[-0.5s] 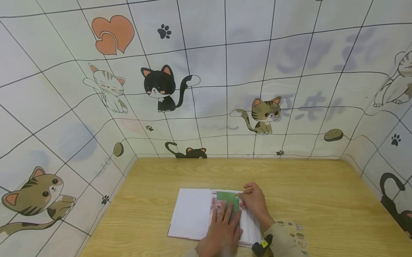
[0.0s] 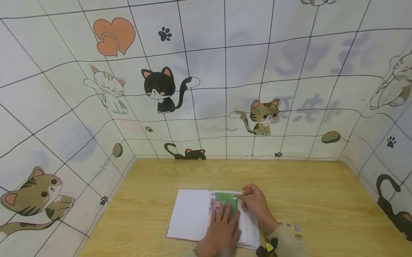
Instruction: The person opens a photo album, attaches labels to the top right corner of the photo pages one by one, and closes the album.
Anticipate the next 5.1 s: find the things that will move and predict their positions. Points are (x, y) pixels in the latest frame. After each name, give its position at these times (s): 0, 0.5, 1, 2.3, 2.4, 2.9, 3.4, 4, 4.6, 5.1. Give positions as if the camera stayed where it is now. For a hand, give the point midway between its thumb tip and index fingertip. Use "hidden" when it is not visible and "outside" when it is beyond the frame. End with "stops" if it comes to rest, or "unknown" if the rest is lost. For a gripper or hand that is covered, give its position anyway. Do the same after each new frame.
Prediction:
left hand: (243, 221) (242, 222) (243, 220) (242, 228) (243, 228) (242, 225) (237, 218) (236, 218) (233, 216) (223, 210)
right hand: (243, 193) (252, 199) (262, 204) (248, 213) (248, 215) (247, 217) (248, 217) (246, 213) (244, 215) (244, 215)

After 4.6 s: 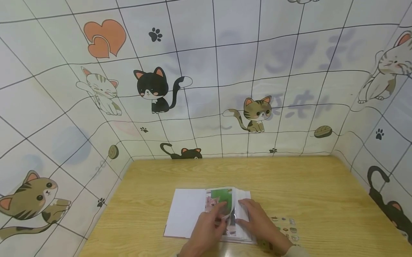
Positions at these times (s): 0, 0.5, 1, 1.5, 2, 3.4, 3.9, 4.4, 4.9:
left hand: (229, 213) (218, 207) (208, 206) (192, 209) (182, 211) (173, 220) (173, 220) (177, 219) (193, 216)

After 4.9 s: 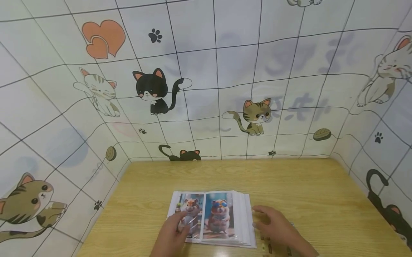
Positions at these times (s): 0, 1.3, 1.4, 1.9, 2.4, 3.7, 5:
clear sticker sheet: (276, 244) (276, 244) (276, 244) (276, 237) (279, 237) (277, 233) (274, 250)
left hand: (191, 220) (246, 239) (250, 241) (253, 242) (251, 234) (251, 209) (255, 214)
right hand: (255, 216) (278, 228) (278, 228) (278, 226) (279, 221) (267, 219) (260, 222)

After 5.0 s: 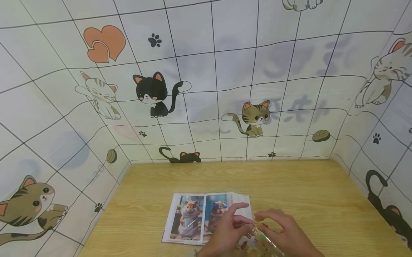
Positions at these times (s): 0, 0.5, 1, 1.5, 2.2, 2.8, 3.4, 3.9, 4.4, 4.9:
clear sticker sheet: (260, 243) (259, 244) (258, 244) (257, 243) (257, 243) (262, 243) (268, 241) (273, 241) (278, 241) (279, 241)
small sticker label: hidden hidden hidden hidden (255, 222) (261, 221) (268, 218) (271, 218) stops
right hand: (259, 223) (258, 223) (259, 225) (258, 225) (259, 224) (263, 222) (269, 215) (271, 215) stops

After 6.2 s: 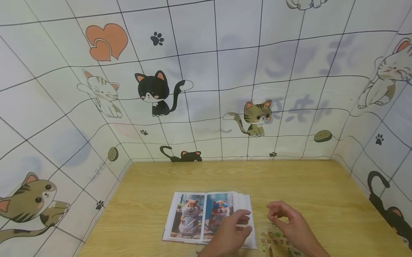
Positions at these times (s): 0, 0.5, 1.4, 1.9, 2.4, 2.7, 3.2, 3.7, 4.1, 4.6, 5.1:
small sticker label: (269, 216) (263, 214) (247, 205) (230, 198) (217, 194) (208, 193) (202, 195) stops
left hand: (255, 221) (239, 219) (218, 217) stops
right hand: (270, 212) (264, 210) (249, 202) (232, 196) (218, 192) (211, 191) (205, 191) (202, 194) stops

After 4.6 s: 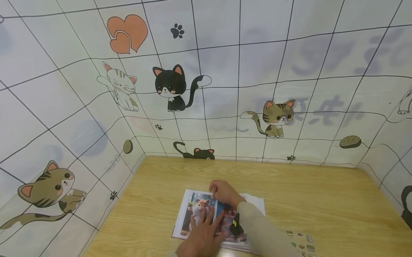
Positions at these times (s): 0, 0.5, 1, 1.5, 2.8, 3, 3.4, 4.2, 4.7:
right hand: (215, 193) (214, 195) (215, 195) (216, 195) (220, 189) (223, 188) (238, 188) (270, 198) (289, 215)

